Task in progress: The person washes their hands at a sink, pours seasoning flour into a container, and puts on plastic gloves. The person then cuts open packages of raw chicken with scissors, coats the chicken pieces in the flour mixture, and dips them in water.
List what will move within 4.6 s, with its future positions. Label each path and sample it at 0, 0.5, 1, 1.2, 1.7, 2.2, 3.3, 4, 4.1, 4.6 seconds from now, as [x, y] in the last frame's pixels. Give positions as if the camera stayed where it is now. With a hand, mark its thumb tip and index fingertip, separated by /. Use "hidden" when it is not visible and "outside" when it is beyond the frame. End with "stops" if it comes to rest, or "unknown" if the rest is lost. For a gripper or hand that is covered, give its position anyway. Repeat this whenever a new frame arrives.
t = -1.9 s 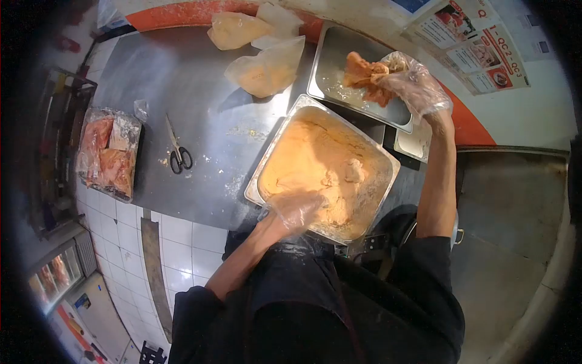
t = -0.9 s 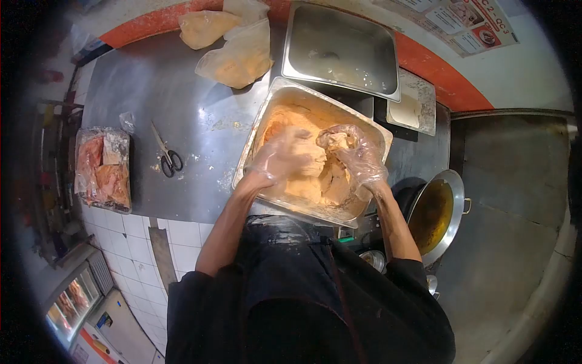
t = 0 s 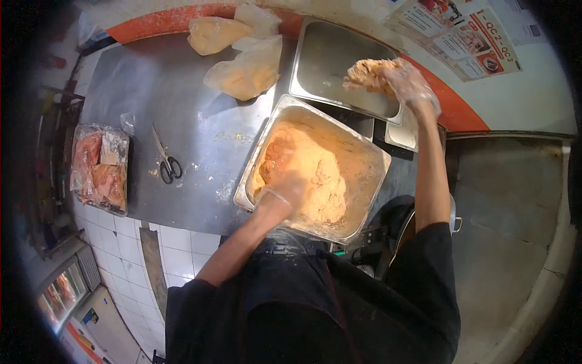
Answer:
chicken piece: [371, 75] [356, 82] [380, 74] [393, 78] [314, 145] stops
chicken piece: hidden hidden hidden hidden hidden [337, 185] [343, 170] [346, 165] [346, 166] [348, 158]
left hand: [297, 200]/[301, 183] [312, 186]/[303, 167] [331, 185]/[331, 174] [331, 187]/[330, 178] [333, 213]/[343, 208] [288, 184]/[291, 172] [305, 174]/[308, 165] [316, 171]/[310, 154] [325, 176]/[318, 155] [323, 167]/[316, 149]
right hand: [383, 73]/[389, 73] [366, 78]/[369, 77] [393, 72]/[400, 72] [404, 79]/[409, 81] [341, 166]/[345, 153] [338, 185]/[341, 180] [355, 179]/[361, 155] [349, 174]/[354, 157] [346, 171]/[349, 157] [357, 165]/[361, 160]

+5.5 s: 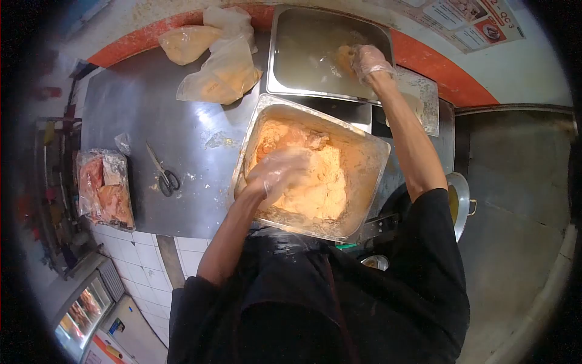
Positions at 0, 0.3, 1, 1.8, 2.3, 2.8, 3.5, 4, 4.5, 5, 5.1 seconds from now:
chicken piece: [347, 59] [347, 65] [369, 75] [308, 139] stops
left hand: [303, 170]/[296, 149] [292, 183]/[294, 172] [265, 191]/[259, 176] [30, 195]/[33, 199] [38, 174]/[37, 172] [309, 204]/[309, 199] [290, 169]/[288, 160] [278, 163]/[277, 158] [294, 166]/[290, 168] [317, 184]/[313, 163] [306, 172]/[303, 160]
right hand: [354, 59]/[355, 54] [355, 62]/[354, 61] [379, 73]/[386, 77] [333, 189]/[335, 178] [354, 180]/[353, 167] [330, 178]/[335, 169] [335, 176]/[338, 164] [329, 188]/[335, 177] [342, 183]/[343, 168] [313, 193]/[321, 168] [320, 191]/[325, 170]

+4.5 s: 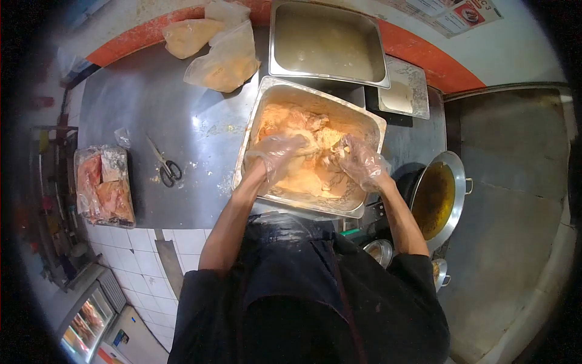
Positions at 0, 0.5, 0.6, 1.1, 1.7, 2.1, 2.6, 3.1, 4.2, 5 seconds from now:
chicken piece: [338, 152] [329, 149] [332, 147] [350, 36] [323, 50] [345, 13] [312, 45] [327, 21] [335, 131] [335, 131]
chicken piece: hidden hidden hidden hidden hidden hidden hidden hidden [320, 179] [324, 139]
left hand: [300, 137]/[294, 144] [323, 151]/[317, 136] [312, 140]/[307, 133] [290, 148]/[304, 137] [336, 185]/[342, 180] [330, 181]/[335, 172] [332, 182]/[331, 174] [329, 177]/[332, 171] [274, 146]/[264, 122] [297, 148]/[290, 127]
right hand: [344, 156]/[344, 143] [319, 164]/[323, 143] [325, 162]/[328, 144] [355, 34]/[361, 32] [325, 53]/[330, 43] [347, 18]/[352, 20] [318, 45]/[323, 40] [342, 21]/[350, 13] [328, 178]/[327, 171] [323, 159]/[330, 138]

